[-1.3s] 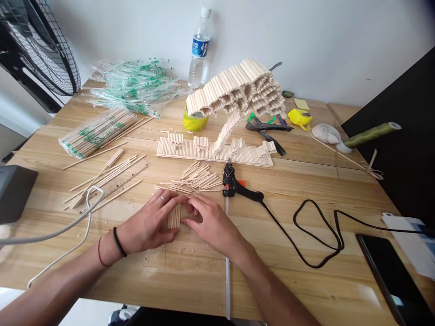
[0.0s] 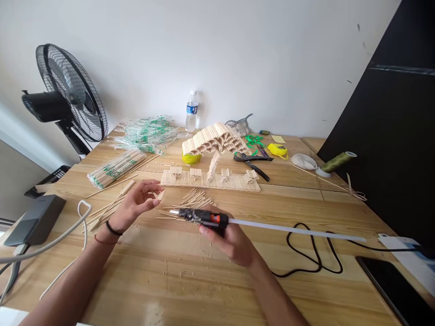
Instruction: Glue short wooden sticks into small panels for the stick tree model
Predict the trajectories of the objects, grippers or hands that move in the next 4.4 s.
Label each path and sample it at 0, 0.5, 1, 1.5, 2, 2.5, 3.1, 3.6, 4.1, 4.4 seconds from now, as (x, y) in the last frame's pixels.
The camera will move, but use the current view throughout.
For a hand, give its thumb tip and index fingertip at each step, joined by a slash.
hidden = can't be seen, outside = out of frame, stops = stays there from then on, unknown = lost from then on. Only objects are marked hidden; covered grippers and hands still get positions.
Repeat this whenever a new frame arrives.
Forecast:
small wooden stick panel: (160, 196) (168, 207) (167, 208) (171, 206) (172, 208) stops
black hot glue gun: (206, 218) (197, 219) (211, 204) (209, 222) (210, 223) (210, 225) (210, 224) (211, 222) (213, 219) (214, 217)
left hand: (160, 198)/(160, 183) (166, 217)/(169, 195) (165, 218)/(169, 196) (164, 214)/(170, 193) (166, 219)/(172, 195) (167, 222)/(171, 196) stops
right hand: (202, 226)/(208, 230) (191, 225)/(198, 230) (202, 206)/(207, 221) (197, 230)/(199, 235) (196, 232)/(199, 235) (193, 232)/(193, 236) (192, 230)/(191, 233) (194, 227)/(200, 236) (195, 223)/(196, 230) (196, 219)/(198, 229)

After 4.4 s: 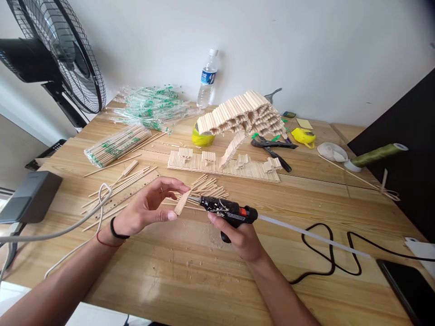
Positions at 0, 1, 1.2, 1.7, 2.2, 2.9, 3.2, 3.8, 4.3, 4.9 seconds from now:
small wooden stick panel: (182, 203) (182, 202) (182, 202) (182, 201) (181, 201) (166, 177) (166, 177) (177, 192) (181, 195) (188, 208)
black hot glue gun: (230, 211) (231, 208) (231, 209) (230, 212) (228, 216) (203, 228) (204, 217) (216, 193) (221, 194) (221, 194)
short wooden stick: hidden hidden hidden hidden hidden hidden hidden hidden (191, 210) (207, 210)
left hand: (176, 218)/(183, 187) (176, 217)/(183, 187) (176, 216)/(183, 186) (176, 215)/(183, 186) (176, 215)/(182, 186) (164, 185)/(163, 169) (165, 184)/(163, 170) (180, 204)/(177, 182) (183, 206)/(183, 182) (192, 221)/(195, 197)
right hand: (209, 212)/(209, 221) (211, 208)/(222, 223) (210, 211)/(222, 225) (208, 215)/(213, 223) (207, 219)/(213, 228) (194, 231)/(201, 235) (215, 221)/(203, 211) (217, 206)/(209, 205) (200, 212)/(191, 211) (205, 212)/(208, 204)

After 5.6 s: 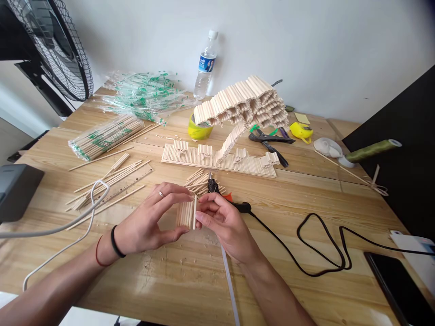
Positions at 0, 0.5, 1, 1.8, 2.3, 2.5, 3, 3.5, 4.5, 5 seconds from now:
short wooden stick: (195, 212) (194, 212) (193, 212) (192, 210) (191, 209) (192, 209) (191, 209) (191, 209) (189, 211) (189, 205)
left hand: (188, 225)/(194, 203) (189, 226)/(194, 203) (188, 225)/(193, 201) (187, 225)/(193, 200) (188, 226)/(192, 199) (188, 226)/(192, 198) (185, 224)/(192, 198) (185, 224)/(192, 199) (184, 225)/(191, 199) (185, 222)/(190, 191)
right hand: (195, 213)/(200, 204) (193, 212)/(199, 206) (193, 215)/(196, 201) (191, 230)/(191, 192) (190, 230)/(191, 193) (190, 230)/(190, 193) (189, 229)/(191, 192) (190, 227)/(190, 192) (187, 229)/(191, 189) (203, 207)/(200, 210)

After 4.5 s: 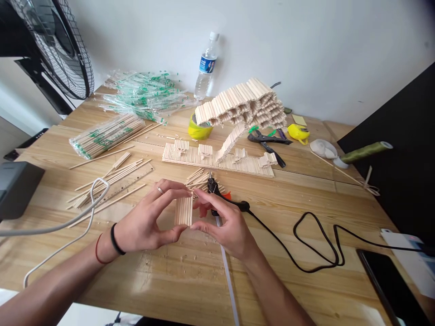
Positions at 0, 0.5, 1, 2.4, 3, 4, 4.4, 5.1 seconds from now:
small wooden stick panel: (184, 211) (184, 204) (179, 195) (202, 203) (220, 214) (210, 201) (206, 198) (223, 215)
short wooden stick: (191, 209) (191, 203) (184, 194) hidden hidden hidden hidden hidden
left hand: (185, 223)/(193, 197) (186, 219)/(192, 189) (179, 204)/(183, 184) (205, 214)/(205, 190) (216, 223)/(229, 204) (211, 208)/(216, 189) (208, 204)/(212, 184) (220, 224)/(231, 202)
right hand: (189, 227)/(192, 188) (204, 205)/(201, 208) (206, 205)/(202, 199) (266, 199)/(259, 203) (266, 201)/(260, 204) (271, 199)/(267, 205) (264, 202)/(265, 210) (267, 198)/(262, 203)

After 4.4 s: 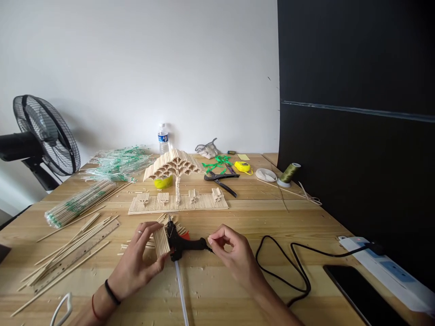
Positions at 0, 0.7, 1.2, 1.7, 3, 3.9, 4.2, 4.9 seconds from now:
small wooden stick panel: (161, 242) (172, 256) (173, 256) (172, 256) (173, 256) (176, 258) (183, 267) (189, 272)
left hand: (164, 249)/(164, 228) (172, 267)/(175, 241) (172, 267)/(177, 242) (173, 266)/(177, 241) (173, 267)/(177, 242) (176, 271)/(179, 241) (185, 288)/(184, 249) (189, 301)/(187, 250)
right hand: (209, 236)/(214, 244) (211, 231)/(212, 238) (209, 235)/(213, 235) (207, 246)/(213, 248) (205, 248)/(212, 243) (221, 225)/(218, 230) (195, 275)/(191, 245) (192, 300)/(188, 252)

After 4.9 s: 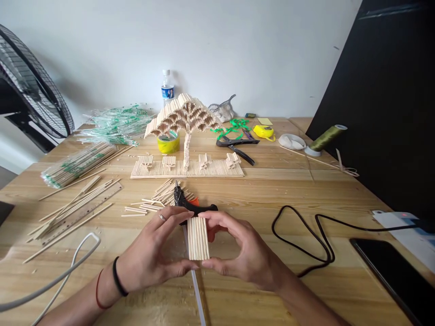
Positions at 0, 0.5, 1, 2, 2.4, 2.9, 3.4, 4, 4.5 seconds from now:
small wooden stick panel: (198, 238) (190, 229) (175, 267) (163, 291) (168, 295) (167, 300) (163, 310) (161, 313) (159, 309)
left hand: (197, 265)/(196, 217) (186, 245)/(190, 213) (167, 290)/(173, 241) (141, 300)/(143, 292) (146, 303)/(148, 300) (145, 307)/(155, 292) (147, 306)/(153, 306) (148, 305)/(153, 304) (143, 304)/(151, 299)
right hand: (201, 266)/(197, 218) (209, 231)/(202, 213) (274, 289)/(256, 290) (180, 302)/(178, 300) (184, 302)/(182, 304) (189, 310)/(181, 293) (179, 309)/(179, 291) (179, 311)/(176, 306) (183, 306)/(179, 287)

